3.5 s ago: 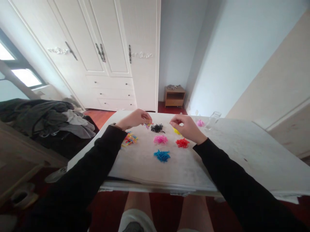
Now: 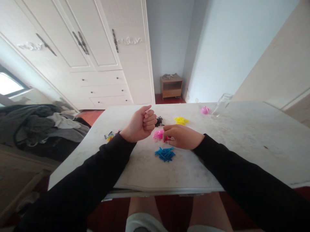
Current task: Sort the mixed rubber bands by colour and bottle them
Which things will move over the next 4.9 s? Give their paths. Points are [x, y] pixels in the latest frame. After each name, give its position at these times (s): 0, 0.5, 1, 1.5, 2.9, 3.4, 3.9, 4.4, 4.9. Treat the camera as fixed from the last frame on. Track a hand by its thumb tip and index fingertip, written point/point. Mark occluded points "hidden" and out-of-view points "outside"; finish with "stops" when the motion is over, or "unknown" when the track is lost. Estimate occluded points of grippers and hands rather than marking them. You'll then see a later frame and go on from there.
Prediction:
handful of mixed-colour rubber bands: hidden hidden hidden hidden hidden [152, 120] [156, 123] [157, 127] [160, 129]
yellow rubber band: hidden hidden hidden hidden [170, 142] [179, 121] hidden hidden hidden
left hand: [152, 108]/[143, 117] [153, 108]/[143, 118] [155, 109]/[145, 118] [156, 110]/[145, 119] [158, 111]/[148, 121] [157, 114]/[154, 117] [159, 119]/[161, 116] [162, 126]/[166, 117] [167, 130]/[172, 124]
right hand: [167, 141]/[166, 144] [167, 141]/[166, 144] [166, 140]/[166, 143] [166, 139]/[165, 140] [171, 140]/[172, 143] [180, 122]/[181, 124] [182, 118]/[183, 120] [172, 124]/[174, 127] [163, 132]/[166, 133]

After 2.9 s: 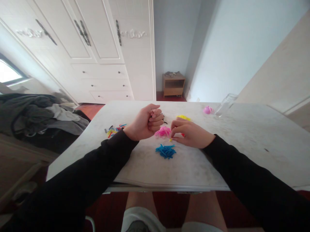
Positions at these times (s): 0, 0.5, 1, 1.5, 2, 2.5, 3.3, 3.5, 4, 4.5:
handful of mixed-colour rubber bands: hidden [155, 117] [158, 119] [159, 124] [163, 126] [163, 127] stops
yellow rubber band: [171, 139] [181, 119] hidden hidden hidden hidden hidden hidden hidden hidden
left hand: [161, 107]/[151, 116] [160, 110]/[157, 113] [162, 115]/[164, 112] [164, 123]/[169, 113] [170, 127]/[175, 121] [171, 126]/[176, 121] [171, 127]/[176, 122] [171, 126]/[176, 123] [171, 125]/[177, 126] [171, 125]/[178, 126]
right hand: [172, 137]/[173, 140] [183, 120]/[183, 123] [185, 116]/[186, 118] [175, 122]/[177, 124] [166, 129]/[168, 130] [167, 129]/[170, 131] [165, 130]/[168, 133] [166, 130]/[169, 134] [166, 130]/[168, 135] [165, 131]/[166, 134]

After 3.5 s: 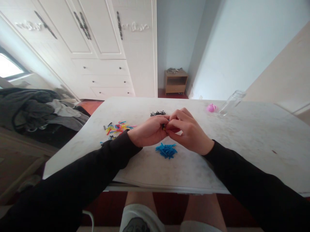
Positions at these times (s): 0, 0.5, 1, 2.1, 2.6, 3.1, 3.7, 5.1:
handful of mixed-colour rubber bands: [164, 127] [164, 127] [164, 127] hidden hidden hidden [153, 114] [171, 122]
yellow rubber band: hidden hidden hidden [176, 115] [181, 112] [189, 107] hidden hidden
left hand: [173, 124]/[178, 121] [172, 124]/[179, 124] [173, 123]/[180, 124] [175, 121]/[178, 120] [166, 124]/[165, 123] [167, 122]/[167, 123] [156, 108]/[164, 109] [171, 122]/[176, 122]
right hand: [167, 129]/[170, 133] [167, 129]/[170, 134] [166, 130]/[167, 133] [174, 114]/[178, 115] [179, 111]/[183, 111] [188, 107]/[191, 108] [192, 113]/[190, 113] [176, 118]/[176, 121]

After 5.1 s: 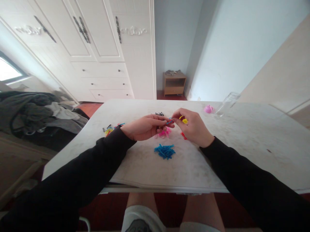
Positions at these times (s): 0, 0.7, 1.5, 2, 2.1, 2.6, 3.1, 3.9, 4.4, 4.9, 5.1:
handful of mixed-colour rubber bands: [169, 122] [168, 127] [169, 125] [164, 118] [165, 119] [161, 120] [158, 121] [162, 124] [163, 126] [160, 122] [158, 120]
blue rubber band: hidden [168, 120] [172, 118] [167, 148] [167, 150] hidden hidden hidden hidden hidden hidden
red rubber band: hidden hidden hidden [165, 117] [166, 118] [168, 123] hidden hidden hidden hidden hidden
left hand: [169, 123]/[174, 122] [173, 126]/[171, 127] [172, 128]/[170, 128] [168, 119]/[165, 120] [168, 120]/[166, 121] [172, 126]/[169, 126] [160, 113]/[167, 119] [166, 119]/[172, 121] [167, 121]/[173, 124] [171, 121]/[170, 123] [163, 113]/[161, 115]
right hand: [174, 119]/[174, 122] [170, 121]/[170, 122] [173, 120]/[172, 120] [169, 148]/[169, 150] [167, 150]/[169, 151] [169, 125]/[168, 124] [194, 126]/[198, 127] [166, 132]/[165, 131] [169, 125]/[168, 128] [170, 123]/[171, 123] [170, 121]/[174, 118]

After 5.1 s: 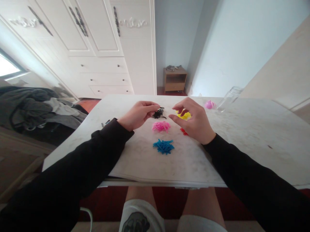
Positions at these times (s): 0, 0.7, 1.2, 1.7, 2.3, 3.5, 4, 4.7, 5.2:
handful of mixed-colour rubber bands: [157, 116] [154, 111] [165, 117] [167, 117] hidden hidden hidden hidden hidden
blue rubber band: hidden hidden [166, 117] [169, 116] [164, 141] hidden hidden hidden hidden
left hand: [162, 108]/[160, 110] [153, 104]/[162, 106] [168, 125]/[177, 118] [166, 121]/[173, 116] [163, 117]/[170, 115] [169, 120]/[173, 121] [170, 118]/[174, 121] [159, 107]/[156, 108] [158, 109]/[155, 106]
right hand: [170, 116]/[173, 113] [171, 118]/[172, 118] [168, 121]/[168, 123] [173, 117]/[172, 120] [164, 139]/[168, 138] [171, 122]/[172, 124] [172, 119]/[172, 121] [190, 110]/[191, 111] [188, 111]/[189, 113]

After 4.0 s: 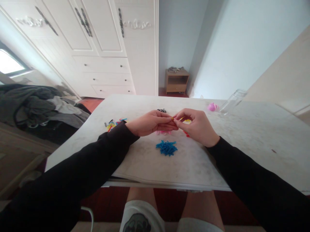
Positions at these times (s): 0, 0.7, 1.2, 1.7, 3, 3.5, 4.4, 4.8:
left hand: [174, 119]/[177, 123] [162, 108]/[159, 109] [161, 110]/[159, 107] [160, 110]/[158, 107] [161, 112]/[159, 110] [158, 109]/[158, 108] [166, 128]/[168, 126] [165, 119]/[165, 120]
right hand: [176, 120]/[176, 122] [193, 111]/[194, 113] [191, 113]/[192, 115] [191, 114]/[192, 115] [172, 124]/[173, 126] [194, 110]/[194, 112] [193, 115]/[194, 112] [197, 111]/[196, 112]

